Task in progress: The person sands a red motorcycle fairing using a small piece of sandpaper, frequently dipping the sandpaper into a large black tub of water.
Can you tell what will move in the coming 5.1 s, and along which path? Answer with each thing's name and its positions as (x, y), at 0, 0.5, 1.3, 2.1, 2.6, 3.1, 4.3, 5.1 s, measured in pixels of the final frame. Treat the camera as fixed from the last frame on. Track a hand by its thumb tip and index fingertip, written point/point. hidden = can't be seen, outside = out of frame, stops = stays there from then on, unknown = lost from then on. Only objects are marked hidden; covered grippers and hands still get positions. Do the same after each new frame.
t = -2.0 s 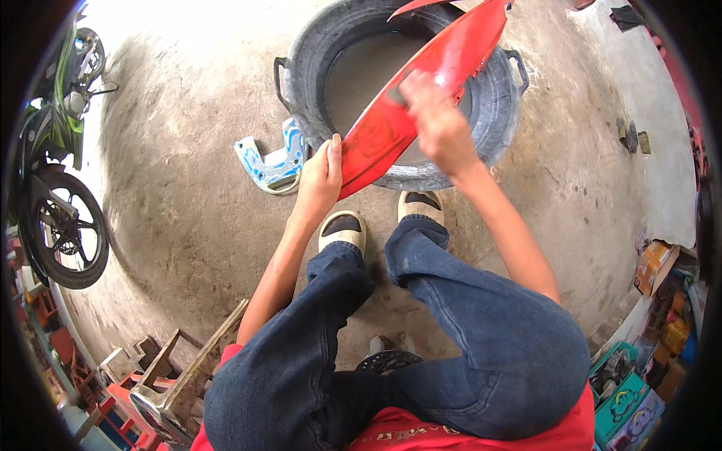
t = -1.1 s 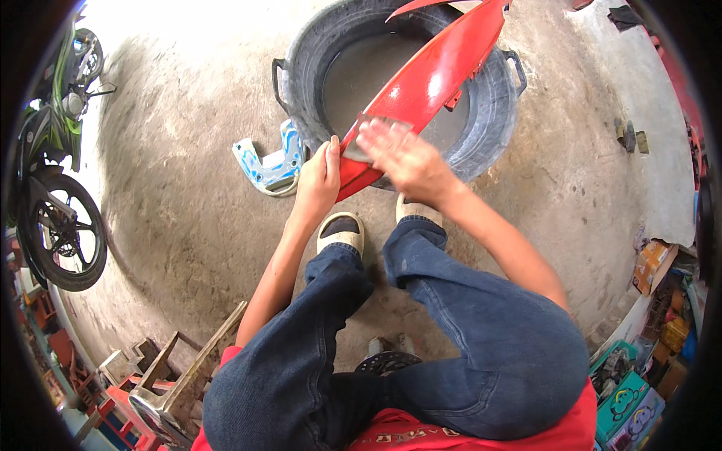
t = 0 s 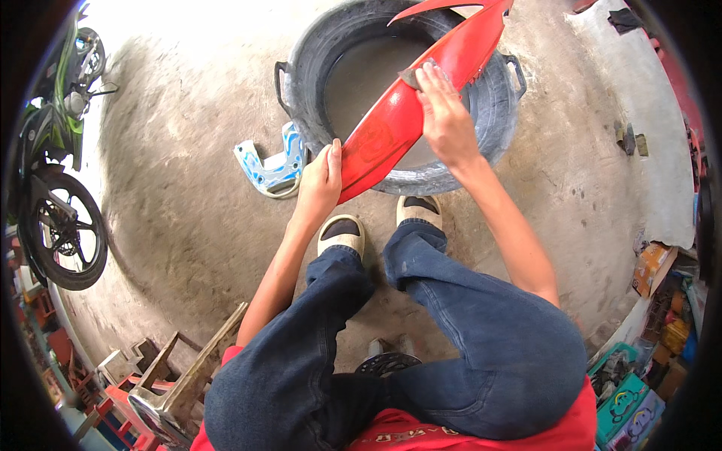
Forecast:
red motorcycle fairing: (424, 83) (427, 84) (432, 75) (426, 82) (433, 69) (424, 83) (430, 81) (424, 83)
small piece of sandpaper: (415, 77) (358, 164) (402, 87) (364, 156) (405, 84) (358, 149) (393, 113) (354, 168)
right hand: (409, 112)/(401, 84) (382, 170)/(362, 149) (401, 128)/(388, 100) (382, 174)/(363, 146) (404, 125)/(392, 95) (371, 170)/(350, 150) (408, 131)/(393, 107) (377, 181)/(354, 164)

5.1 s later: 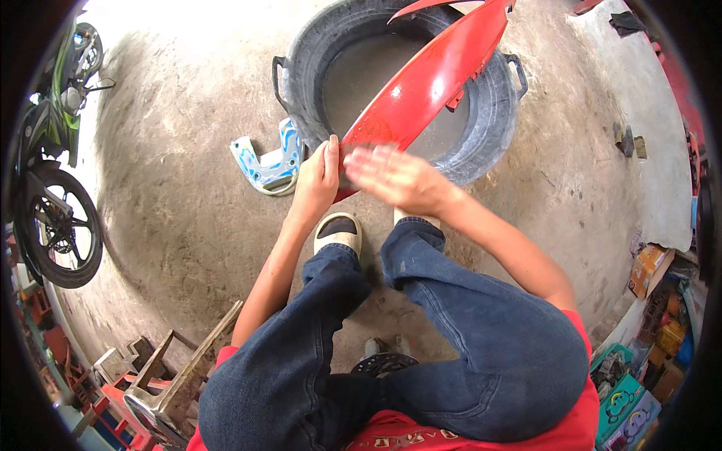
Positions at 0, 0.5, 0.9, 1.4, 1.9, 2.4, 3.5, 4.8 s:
red motorcycle fairing: (430, 80) (436, 75) (432, 82) (432, 79) (428, 80) (427, 73) (403, 120) (387, 125)
small piece of sandpaper: (357, 165) (408, 95) (373, 132) (367, 157) (427, 73) (381, 116) (464, 77) (379, 128)
left hand: (335, 143)/(341, 151) (337, 143)/(341, 150) (338, 142)/(342, 149) (335, 142)/(341, 153) (335, 147)/(339, 156) (303, 179)/(311, 187) (324, 177)/(318, 179) (339, 171)/(324, 177)
right hand: (379, 178)/(357, 160) (407, 139)/(391, 115) (396, 150)/(378, 126) (392, 168)/(372, 145) (421, 106)/(419, 76) (397, 139)/(392, 102) (448, 92)/(443, 68) (397, 147)/(379, 126)

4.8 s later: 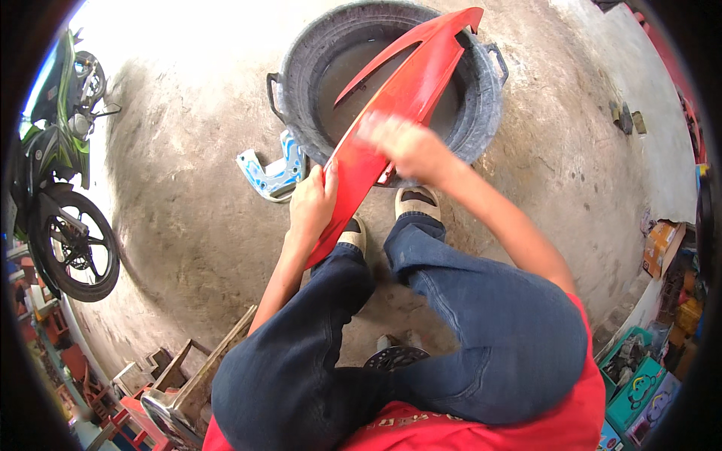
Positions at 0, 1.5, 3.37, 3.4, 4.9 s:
red motorcycle fairing: (379, 126) (387, 126) (378, 125) (386, 122) (391, 150)
small piece of sandpaper: (370, 129) (381, 110) (374, 107) (394, 91) (391, 128)
left hand: (338, 172)/(325, 180) (370, 122)/(360, 118) (356, 127)/(353, 128) (359, 126)/(356, 127) (347, 165)/(331, 177)
right hand: (389, 145)/(370, 127) (393, 121)/(381, 98) (388, 126)/(373, 109) (401, 112)/(388, 93) (400, 148)/(390, 121)

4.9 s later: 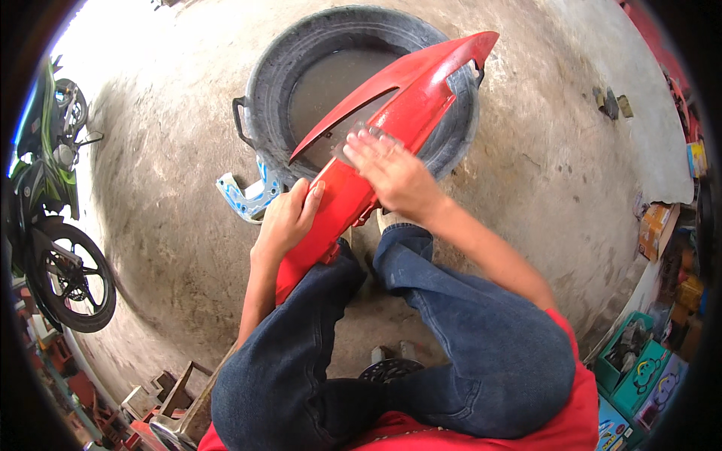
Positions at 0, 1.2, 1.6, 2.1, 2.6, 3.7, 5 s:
red motorcycle fairing: (361, 167) (380, 158) (391, 125) (376, 173) (375, 174) (339, 114) (315, 95)
small piece of sandpaper: (358, 145) (415, 78) (491, 21) (380, 102) (432, 73) (367, 76) (336, 93)
left hand: (317, 188)/(304, 201) (389, 144)/(359, 148) (385, 147)/(345, 150) (358, 205)/(329, 205) (357, 207)/(327, 210) (342, 194)/(312, 199) (259, 148)/(299, 115)
right hand: (368, 165)/(355, 138) (417, 104)/(412, 75) (503, 29)/(498, 2) (392, 129)/(380, 100) (417, 101)/(411, 78) (377, 116)/(366, 80) (356, 123)/(334, 88)

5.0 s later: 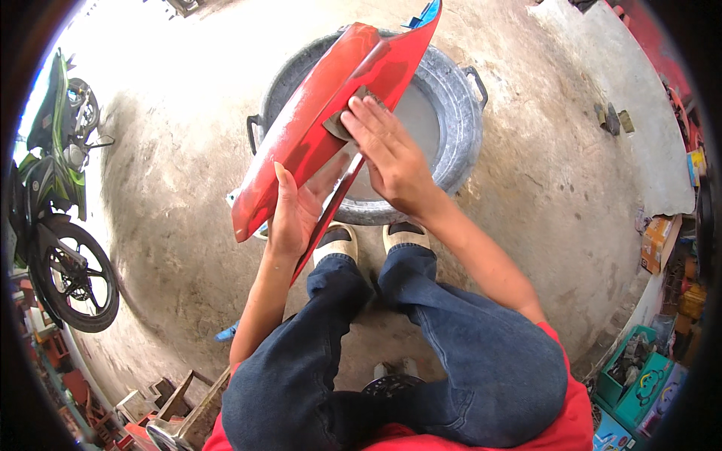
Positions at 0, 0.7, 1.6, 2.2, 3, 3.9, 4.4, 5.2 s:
red motorcycle fairing: (327, 118) (356, 157) (372, 150) (356, 168) (373, 168) (353, 178) (363, 182) (356, 170)
small piece of sandpaper: (347, 117) (348, 116) (404, 67) (353, 119) (378, 93) (361, 117) (380, 116) (382, 102)
left hand: (273, 167)/(311, 136) (280, 160)/(327, 139) (270, 167)/(309, 147) (280, 168)/(305, 149) (277, 168)/(299, 148) (266, 158)/(305, 148) (302, 160)/(330, 166) (315, 196)/(306, 214)
right hand: (365, 146)/(345, 113) (358, 141)/(348, 109) (395, 99)/(389, 73) (370, 138)/(358, 111) (380, 131)/(367, 105) (370, 149)/(358, 122) (374, 163)/(359, 138) (391, 136)/(376, 105)

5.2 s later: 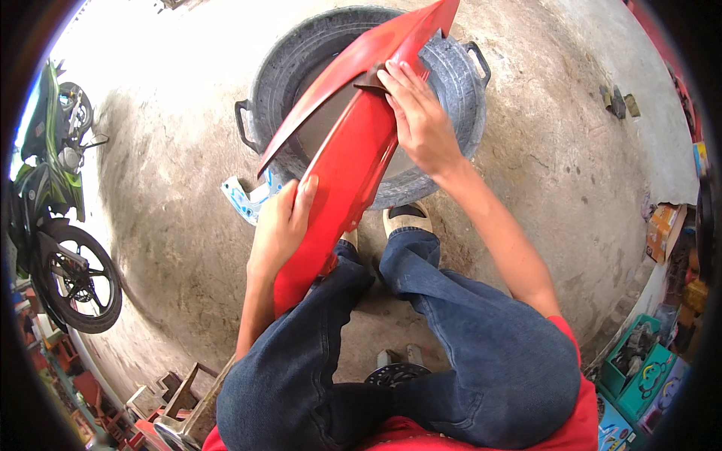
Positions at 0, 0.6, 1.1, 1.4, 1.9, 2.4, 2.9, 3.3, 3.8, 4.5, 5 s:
red motorcycle fairing: (353, 152) (350, 139) (356, 132) (361, 131) (353, 136) (360, 138) (361, 149) (366, 145) (368, 139) (375, 139) (350, 143)
small piece of sandpaper: (377, 80) (363, 111) (421, 111) (396, 149) (395, 139) (434, 105) (359, 142) (377, 109) (384, 90) (409, 80) (355, 133)
left hand: (310, 182)/(302, 200) (319, 128)/(321, 152) (322, 136)/(317, 155) (330, 145)/(323, 149) (313, 181)/(300, 166) (327, 186)/(302, 208) (328, 174)/(312, 196) (322, 176)/(315, 192) (318, 175)/(316, 185) (325, 169)/(322, 178) (317, 171)/(314, 184)
right hand: (388, 116)/(371, 84) (380, 139)/(359, 112) (432, 124)/(423, 116) (404, 151)/(401, 147) (405, 145)/(397, 137) (429, 101)/(434, 99) (381, 157)/(365, 132) (391, 136)/(371, 112) (390, 119)/(374, 95) (398, 110)/(391, 87) (376, 152)/(368, 126)

